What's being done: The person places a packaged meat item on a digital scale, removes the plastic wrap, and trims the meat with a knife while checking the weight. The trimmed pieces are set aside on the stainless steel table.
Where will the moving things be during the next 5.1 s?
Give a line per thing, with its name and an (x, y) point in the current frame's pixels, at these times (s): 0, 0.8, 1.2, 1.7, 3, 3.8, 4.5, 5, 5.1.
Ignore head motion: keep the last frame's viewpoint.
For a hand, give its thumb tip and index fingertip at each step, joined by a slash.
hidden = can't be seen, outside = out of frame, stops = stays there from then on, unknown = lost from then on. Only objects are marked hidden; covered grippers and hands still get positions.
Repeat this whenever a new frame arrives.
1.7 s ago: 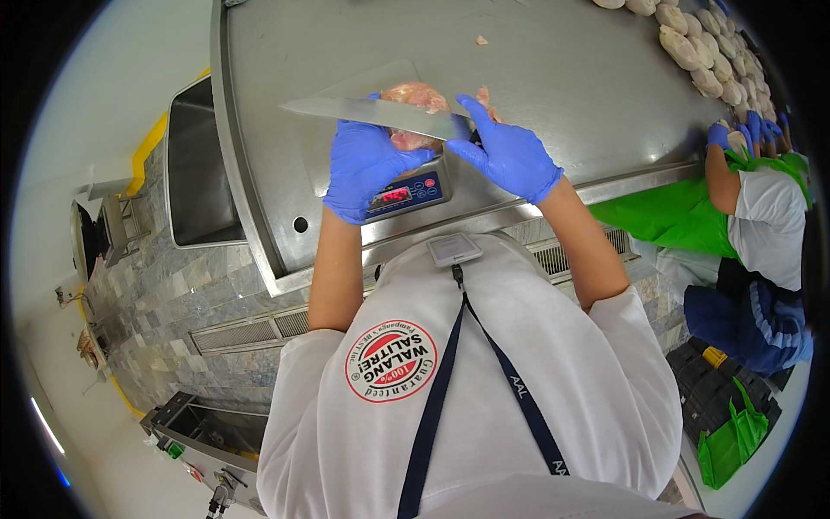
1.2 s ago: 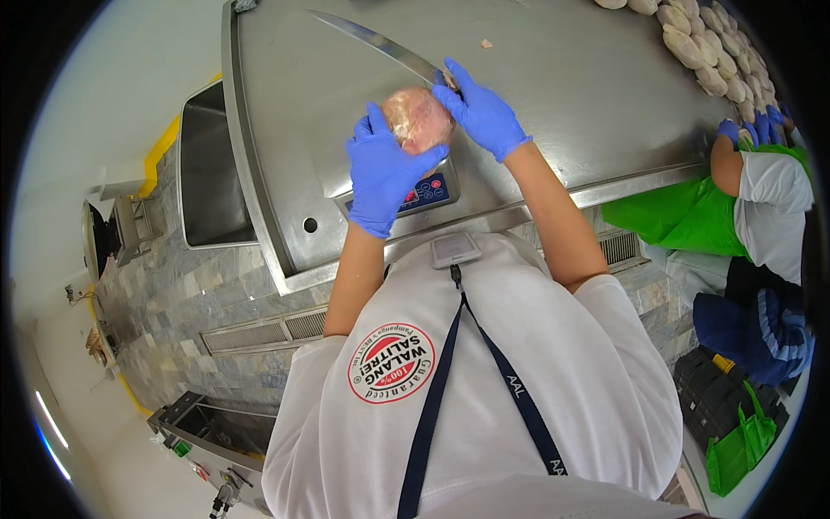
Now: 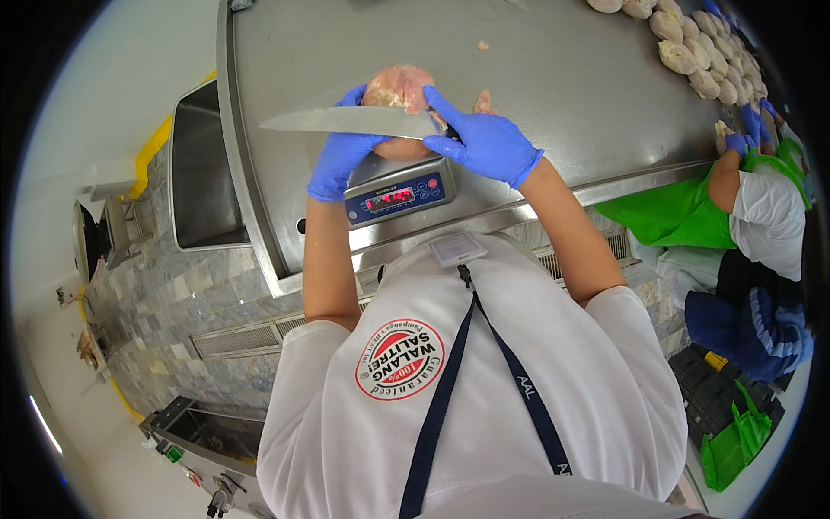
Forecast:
large knife with black handle: (383, 122) (391, 114) (365, 103) (370, 97) (430, 85) (401, 47) (358, 74) (407, 80) (427, 75)
round pink ham: (399, 109) (402, 104) (403, 108) (403, 110) (399, 121) (418, 133) (359, 155) (221, 210) (238, 210)
left hand: (406, 125)/(374, 84) (417, 127)/(374, 74) (418, 126)/(379, 73) (413, 126)/(380, 72) (408, 127)/(348, 80) (440, 150)/(396, 88) (346, 158)/(353, 132) (210, 217)/(216, 210) (227, 211)/(232, 212)
right hand: (427, 146)/(433, 95) (430, 133)/(440, 81) (404, 122)/(413, 76) (408, 117)/(417, 82) (453, 127)/(463, 94) (426, 81)/(433, 67) (376, 102)/(388, 83) (405, 110)/(412, 100) (429, 107)/(434, 104)

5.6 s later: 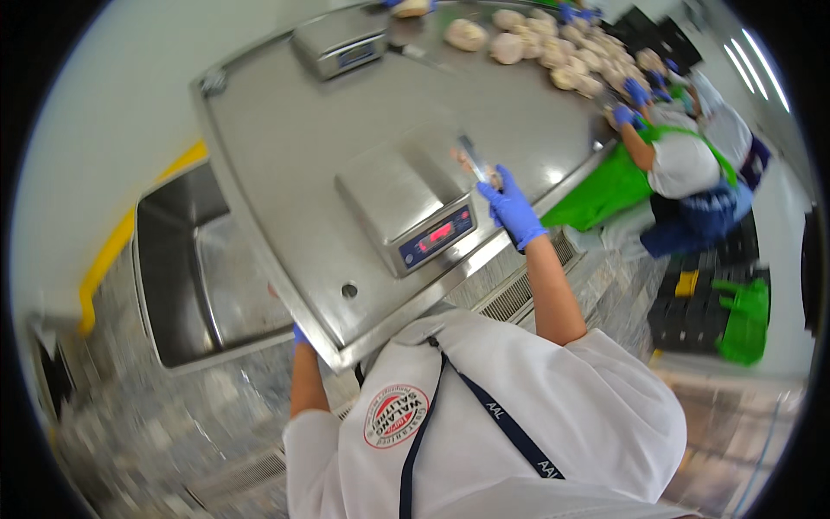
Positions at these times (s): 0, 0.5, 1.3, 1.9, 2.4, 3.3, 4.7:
large knife with black handle: (479, 166) (494, 183) (494, 201) (509, 217) (507, 210) (478, 179) (483, 181)
left hand: (316, 328)/(309, 322) (304, 325)/(298, 322) (281, 332)/(280, 332) (286, 324)/(280, 323) (141, 311)/(110, 319) (355, 185)/(349, 177) (356, 273)/(330, 270)
right hand: (478, 185)/(497, 168) (492, 206)/(513, 196) (490, 232)/(519, 214) (510, 253)/(537, 233) (497, 242)/(523, 218) (494, 214)/(501, 177) (502, 214)/(500, 184)

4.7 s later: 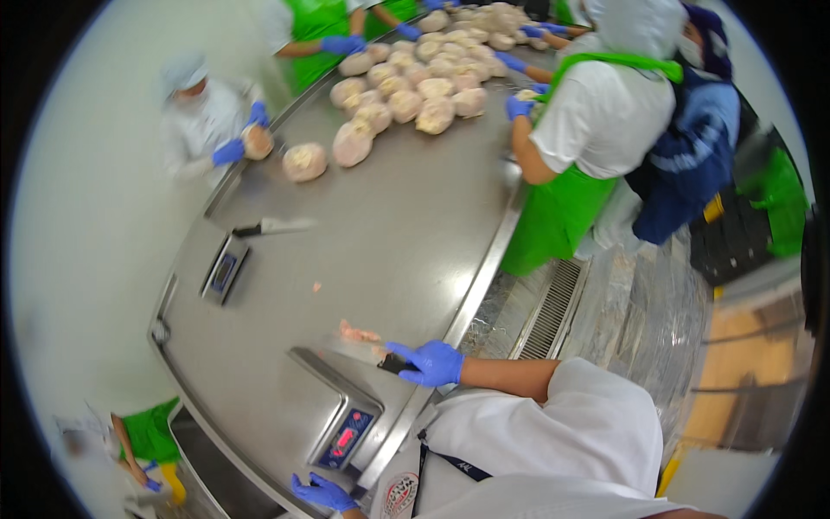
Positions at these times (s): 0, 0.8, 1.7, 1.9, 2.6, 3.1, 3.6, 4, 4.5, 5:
oval orange-pink ham: hidden hidden hidden hidden hidden (454, 126) (454, 126) (454, 126) (332, 181) (379, 229)
left hand: (306, 472)/(289, 475) (337, 479)/(326, 478) (333, 475)/(325, 474) (333, 476)/(326, 474) (333, 476)/(325, 475) (332, 483)/(324, 480) (332, 485)/(326, 481) (334, 491)/(329, 487) (333, 490)/(329, 488) (293, 419)/(282, 415)
right hand: (405, 375)/(390, 342) (413, 347)/(403, 341) (408, 342)/(404, 336) (405, 343)/(404, 336) (407, 356)/(406, 347) (400, 370)/(402, 362) (412, 257)/(417, 226) (395, 153)/(406, 126) (329, 194)/(322, 165) (396, 248)/(402, 218)

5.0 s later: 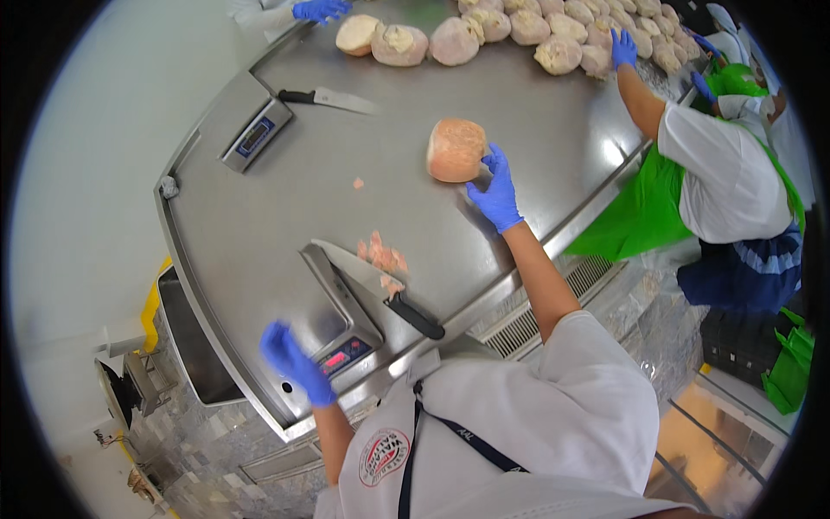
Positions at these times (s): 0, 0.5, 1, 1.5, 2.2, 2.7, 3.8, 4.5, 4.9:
large knife with black handle: (377, 283) (377, 283) (377, 283) (377, 283) (372, 273) (327, 330) (255, 330) (269, 321) (264, 336)
oval orange-pink ham: (456, 151) (446, 206) (309, 323) (282, 350) (275, 343) (282, 333) (283, 330) (282, 340) (276, 344)
left hand: (288, 331)/(278, 323) (430, 187)/(420, 168) (281, 307)/(280, 280) (256, 318)/(255, 302) (249, 369)/(225, 341) (304, 347)/(246, 298) (300, 341)/(263, 290) (287, 343)/(261, 284) (288, 346)/(263, 301)
right hand: (465, 177)/(484, 146) (440, 209)/(456, 178) (329, 295)/(335, 275) (357, 277)/(367, 251) (385, 267)/(397, 243) (336, 327)/(343, 288) (292, 347)/(300, 294) (290, 326)/(295, 282) (300, 342)/(287, 303)

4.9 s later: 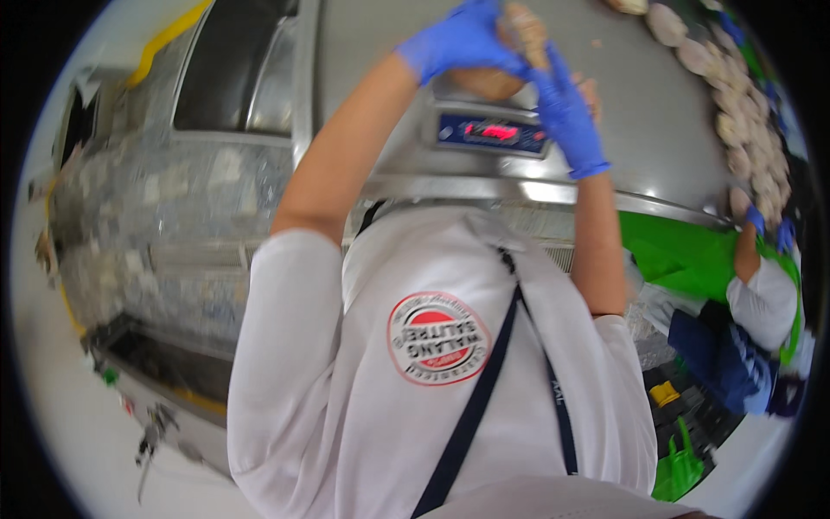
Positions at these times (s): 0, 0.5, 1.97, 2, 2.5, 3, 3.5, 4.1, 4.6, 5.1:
large knife with black handle: (514, 39) (487, 39) (486, 41) (480, 41) (596, 52) (504, 67) (500, 29) (498, 27) (523, 8) (559, 38)
oval orange-pink ham: (499, 58) (508, 58) (512, 51) (512, 51) (518, 56) (521, 51) (523, 59) (517, 65) (518, 68) (508, 63)
broad thin ham slice: hidden (532, 51) (520, 55) (520, 56) (572, 82) (583, 83) stops
left hand: (527, 71)/(531, 19) (523, 84)/(523, 13) (517, 74)/(517, 12) (518, 76)/(518, 13) (513, 66)/(502, 14) (521, 57)/(535, 24) (527, 67)/(539, 30) (524, 76)/(533, 34) (522, 78)/(527, 33) (501, 61)/(515, 18)
right hand: (524, 83)/(549, 44) (526, 86)/(560, 51) (548, 91)/(565, 51) (544, 90)/(562, 50) (602, 77)/(581, 90) (557, 109)/(582, 64) (535, 76)/(562, 48) (537, 73)/(554, 43) (554, 58)/(549, 41) (550, 78)/(603, 72)

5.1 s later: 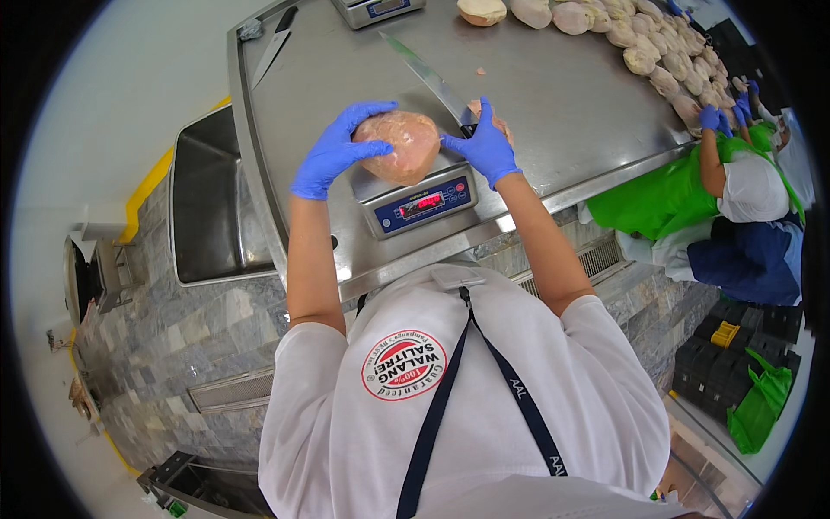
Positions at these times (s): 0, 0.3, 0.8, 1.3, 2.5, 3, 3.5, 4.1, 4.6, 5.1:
large knife with black handle: (441, 91) (480, 75) (398, 149) (384, 119) (406, 146) (377, 109) (373, 126) (462, 74) (493, 76) (419, 122)
oval orange-pink ham: (398, 147) (392, 141) (395, 130) (404, 130) (405, 128) (403, 124) (409, 129) (421, 120) (423, 118) (433, 112)
small ham slice: hidden hidden hidden hidden (431, 137) (429, 123) (432, 123) (498, 97) (529, 87) (540, 104)
left hand: (389, 150)/(385, 106) (388, 138)/(336, 113) (389, 131)/(375, 95) (400, 134)/(391, 97) (401, 132)/(395, 91) (411, 132)/(401, 88) (410, 139)/(400, 94) (418, 136)/(395, 93) (442, 121)/(405, 89) (435, 119)/(414, 86)
right hand: (447, 132)/(489, 97) (474, 115)/(507, 95) (443, 172)/(451, 124) (420, 153)/(438, 107) (450, 168)/(461, 118) (419, 140)/(432, 104) (429, 138)/(429, 101) (471, 91)/(451, 115) (486, 100)/(494, 79) (463, 138)/(464, 93)

